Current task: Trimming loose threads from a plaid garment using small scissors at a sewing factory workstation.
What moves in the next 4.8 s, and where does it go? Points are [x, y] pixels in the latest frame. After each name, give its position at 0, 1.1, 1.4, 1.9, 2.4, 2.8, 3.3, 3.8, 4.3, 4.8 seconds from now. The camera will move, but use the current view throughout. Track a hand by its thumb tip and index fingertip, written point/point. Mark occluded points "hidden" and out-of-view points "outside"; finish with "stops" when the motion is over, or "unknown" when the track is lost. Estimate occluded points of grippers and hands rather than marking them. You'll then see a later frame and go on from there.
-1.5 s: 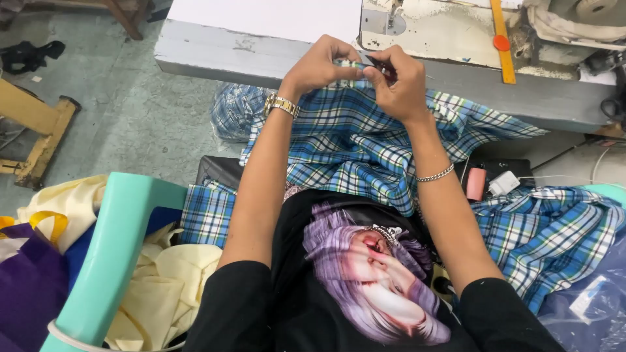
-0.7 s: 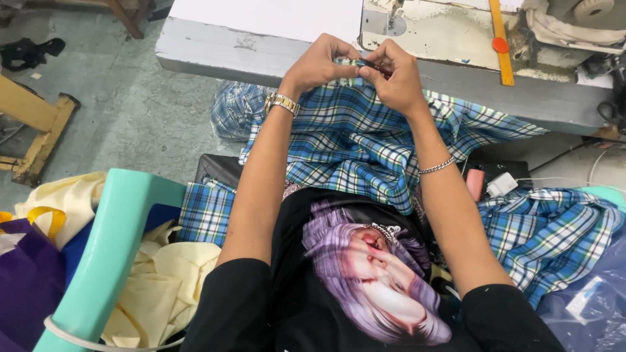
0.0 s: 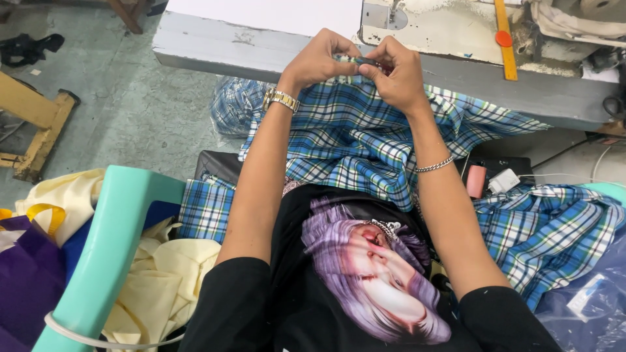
right hand: [357, 64]/[370, 64] [360, 63]/[370, 62] [368, 60]/[375, 51] [362, 61]/[363, 54] [365, 60]/[367, 63] stops

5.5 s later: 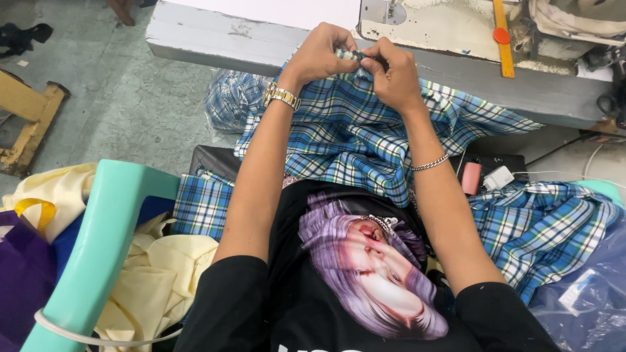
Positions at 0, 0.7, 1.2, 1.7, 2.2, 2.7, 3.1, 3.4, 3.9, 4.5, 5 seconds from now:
right hand: [363, 57]/[369, 65] [360, 54]/[368, 66] [369, 50]/[366, 49] [360, 56]/[372, 60] [363, 55]/[372, 61] [362, 58]/[370, 61] [359, 57]/[371, 65] stops

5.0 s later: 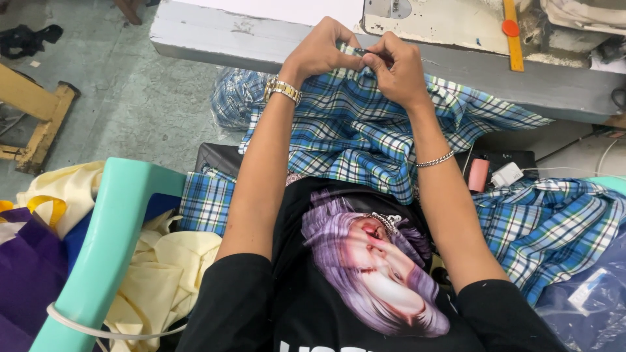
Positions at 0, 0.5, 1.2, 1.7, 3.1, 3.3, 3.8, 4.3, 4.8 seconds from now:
small thread snips with red handle: [372, 54] [370, 53] [370, 54] [369, 54] [411, 43] [391, 38] [384, 51] stops
right hand: [362, 53]/[374, 62] [362, 54]/[375, 62] [362, 53]/[375, 61] [362, 53]/[377, 63] [398, 48]/[410, 40] [377, 42]/[388, 41] [372, 54]/[381, 53] [372, 55]/[384, 54] [373, 52]/[385, 59]

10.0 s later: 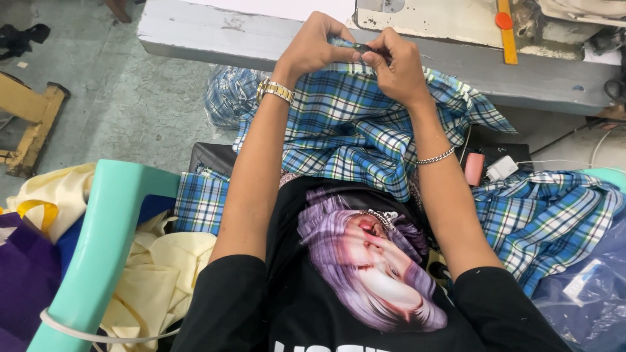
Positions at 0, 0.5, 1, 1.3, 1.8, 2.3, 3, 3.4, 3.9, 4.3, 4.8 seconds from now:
left hand: [366, 55]/[356, 57] [368, 56]/[355, 60] [367, 56]/[354, 60] [367, 56]/[352, 61] [362, 54]/[354, 60] [363, 55]/[356, 58] [364, 56]/[347, 62] [365, 54]/[347, 61] [365, 57]/[353, 62] [365, 54]/[336, 59] [367, 57]/[340, 64]

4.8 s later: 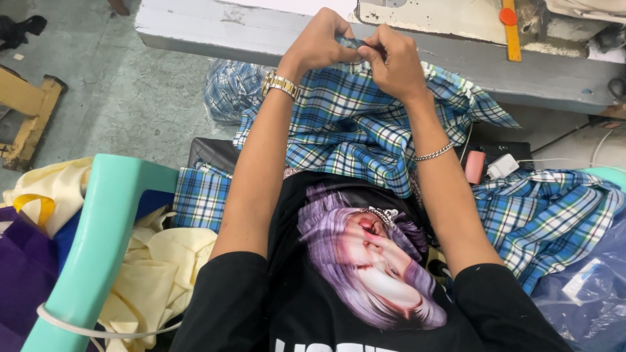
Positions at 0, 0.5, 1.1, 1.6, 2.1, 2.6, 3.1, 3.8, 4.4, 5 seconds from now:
small thread snips with red handle: [368, 44] [376, 33] [380, 37] [380, 36] [367, 34] [365, 39] [367, 40] [369, 40] [364, 41] [363, 42]
left hand: [369, 52]/[342, 59] [366, 47]/[350, 50] [356, 42]/[349, 45] [350, 28]/[343, 31] [353, 35]/[342, 29] [354, 41]/[345, 30] stops
right hand: [361, 45]/[374, 55] [375, 36]/[377, 35] [366, 39]/[375, 49] [364, 40]/[378, 43] [361, 47]/[366, 41] [361, 43]/[365, 47] [362, 43]/[369, 51] [364, 44]/[367, 49] [363, 44]/[367, 51] [358, 46]/[366, 54]

